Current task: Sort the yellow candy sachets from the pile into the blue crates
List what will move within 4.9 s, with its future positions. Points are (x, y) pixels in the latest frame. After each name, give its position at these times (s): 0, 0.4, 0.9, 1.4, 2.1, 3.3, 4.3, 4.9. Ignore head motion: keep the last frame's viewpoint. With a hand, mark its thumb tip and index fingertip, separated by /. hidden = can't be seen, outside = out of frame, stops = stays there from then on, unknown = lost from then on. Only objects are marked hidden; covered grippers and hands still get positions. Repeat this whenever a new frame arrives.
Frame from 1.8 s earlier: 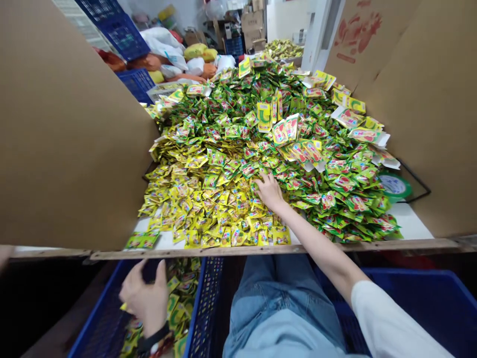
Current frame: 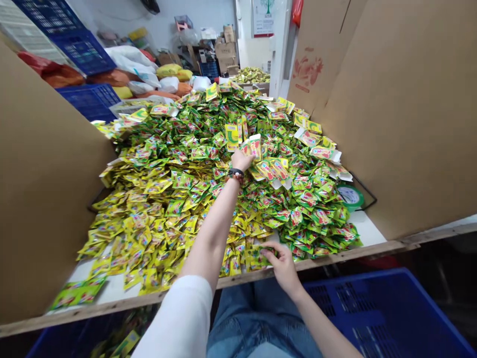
small yellow candy box: (247, 149) (236, 207) (226, 220) (234, 251) (235, 266) (233, 268) hidden hidden
green and yellow candy sachets: (262, 251) (253, 206) (253, 205) (234, 233) hidden hidden hidden hidden
left hand: (256, 156)/(242, 150) (239, 219)/(234, 200) (235, 226)/(225, 212) (241, 254)/(232, 231) (248, 266)/(234, 248) (247, 269)/(239, 253) unknown
right hand: (264, 250)/(261, 248) (258, 207)/(254, 206) (254, 207)/(253, 204) (240, 232)/(234, 234) (236, 255)/(225, 247) (233, 273)/(227, 260) (276, 229)/(269, 228) (251, 263)/(256, 247)

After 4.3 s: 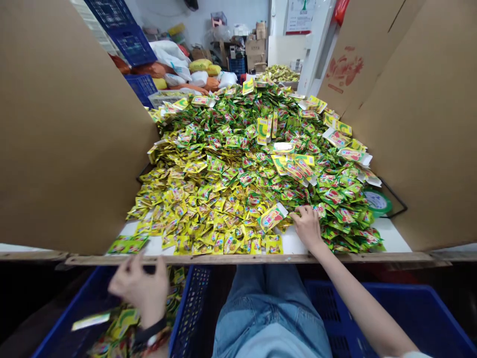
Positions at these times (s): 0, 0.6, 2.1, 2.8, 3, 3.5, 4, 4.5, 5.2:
small yellow candy box: (273, 216) (273, 216) (273, 216) (269, 200) (273, 213) (274, 236) (270, 238) (270, 239) (265, 234)
green and yellow candy sachets: hidden (283, 235) (287, 226) (306, 201) (297, 201) (273, 224) hidden hidden hidden
right hand: (298, 218)/(291, 216) (276, 241)/(279, 229) (289, 221)/(287, 218) (298, 201)/(299, 196) (289, 204)/(288, 198) (275, 230)/(268, 222) (272, 231)/(265, 225) (266, 237)/(265, 219) (263, 244)/(258, 229)

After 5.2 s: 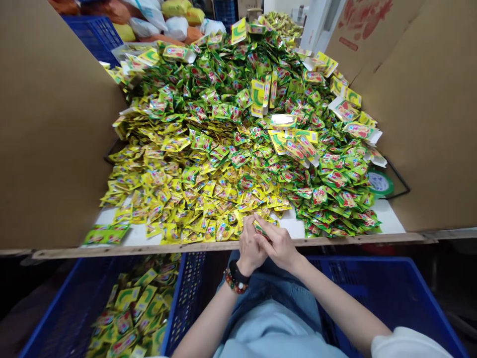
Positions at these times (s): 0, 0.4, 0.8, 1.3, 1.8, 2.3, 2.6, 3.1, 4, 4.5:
small yellow candy box: (259, 228) (144, 260) hidden hidden hidden hidden hidden hidden hidden hidden
small yellow candy box: hidden hidden hidden (295, 145) (295, 145) (295, 145) (291, 151) (266, 206) (269, 228) (269, 228)
green and yellow candy sachets: hidden hidden (290, 179) (281, 198) (253, 199) (322, 201) (330, 203) (282, 200) hidden hidden
left hand: (264, 233)/(258, 216) (194, 244)/(172, 238) (213, 200)/(214, 202) (228, 178)/(226, 182) (247, 201)/(237, 203) (291, 165)/(299, 160) (286, 162)/(289, 155) (264, 216)/(270, 194) (276, 230)/(264, 213) (277, 232)/(266, 212)
right hand: (257, 234)/(250, 216) (276, 200)/(269, 196) (286, 176)/(285, 176) (285, 198)/(286, 190) (257, 199)/(265, 200) (320, 202)/(320, 197) (330, 204)/(329, 197) (288, 199)/(281, 194) (275, 222)/(271, 205) (269, 223)/(264, 214)

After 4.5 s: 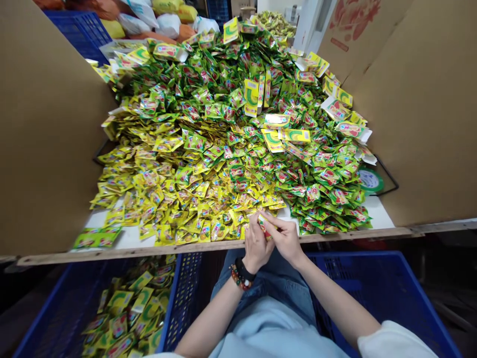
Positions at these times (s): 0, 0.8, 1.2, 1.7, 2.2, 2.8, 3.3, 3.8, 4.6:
small yellow candy box: (264, 227) (135, 244) hidden hidden hidden hidden hidden hidden hidden
small yellow candy box: (297, 151) (297, 151) (297, 151) (297, 151) (298, 143) (268, 222) (269, 224) (265, 227) (259, 232)
green and yellow candy sachets: hidden (284, 178) (287, 198) (255, 200) (322, 216) (294, 207) (281, 214) hidden hidden
left hand: (272, 230)/(260, 211) (159, 237)/(151, 236) (252, 190)/(251, 189) (259, 205)/(256, 204) (294, 146)/(300, 147) (264, 227)/(267, 222) (268, 233)/(269, 210) (273, 231)/(265, 210) (269, 233)/(258, 214)
right hand: (264, 222)/(258, 213) (283, 187)/(282, 189) (287, 196)/(285, 195) (260, 203)/(255, 200) (327, 212)/(323, 212) (294, 199)/(291, 199) (284, 211)/(278, 214) (268, 217)/(261, 212) (256, 238)/(250, 224)

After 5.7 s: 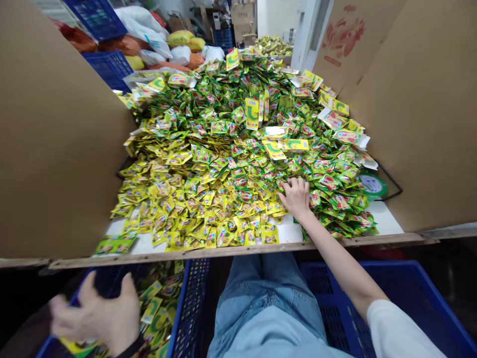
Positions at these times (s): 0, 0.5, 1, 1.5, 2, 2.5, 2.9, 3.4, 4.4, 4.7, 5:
small yellow candy box: (274, 150) (274, 150) (274, 150) (274, 150) (274, 150) (270, 185) (266, 217) (267, 230) (266, 238) hidden hidden
green and yellow candy sachets: hidden (293, 200) (293, 209) (279, 207) (296, 212) (316, 209) (278, 207) hidden hidden hidden hidden
left hand: (131, 270)/(112, 261) (236, 192)/(233, 195) (270, 205)/(271, 210) (270, 201)/(270, 208) (279, 189)/(281, 189) unknown
right hand: (280, 190)/(282, 188) (297, 195)/(294, 196) (290, 209)/(292, 205) (283, 208)/(286, 205) (297, 211)/(295, 207) (315, 208)/(314, 205) (278, 206)/(275, 204) (266, 224)/(261, 226) (261, 244)/(255, 228) (277, 216)/(270, 208) (286, 194)/(283, 191)

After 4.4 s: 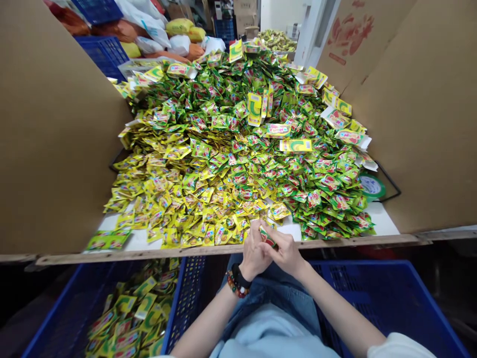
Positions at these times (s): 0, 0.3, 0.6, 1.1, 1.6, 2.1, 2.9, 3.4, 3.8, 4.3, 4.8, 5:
small yellow candy box: (278, 130) (278, 130) (278, 130) (278, 130) (278, 130) (285, 135) (270, 214) (273, 229) (267, 231) (265, 233) (262, 234) (217, 247)
green and yellow candy sachets: hidden hidden (289, 190) (265, 208) (285, 210) (316, 211) (281, 202) (280, 220) hidden hidden hidden hidden
right hand: (262, 242)/(256, 226) (278, 214)/(270, 206) (287, 192)/(283, 190) (275, 216)/(269, 204) (288, 210)/(289, 207) (319, 210)/(319, 206) (284, 205)/(284, 202) (284, 221)/(275, 221) (269, 224)/(264, 228) (264, 234)/(258, 224) (262, 244)/(255, 227) (278, 223)/(271, 207)

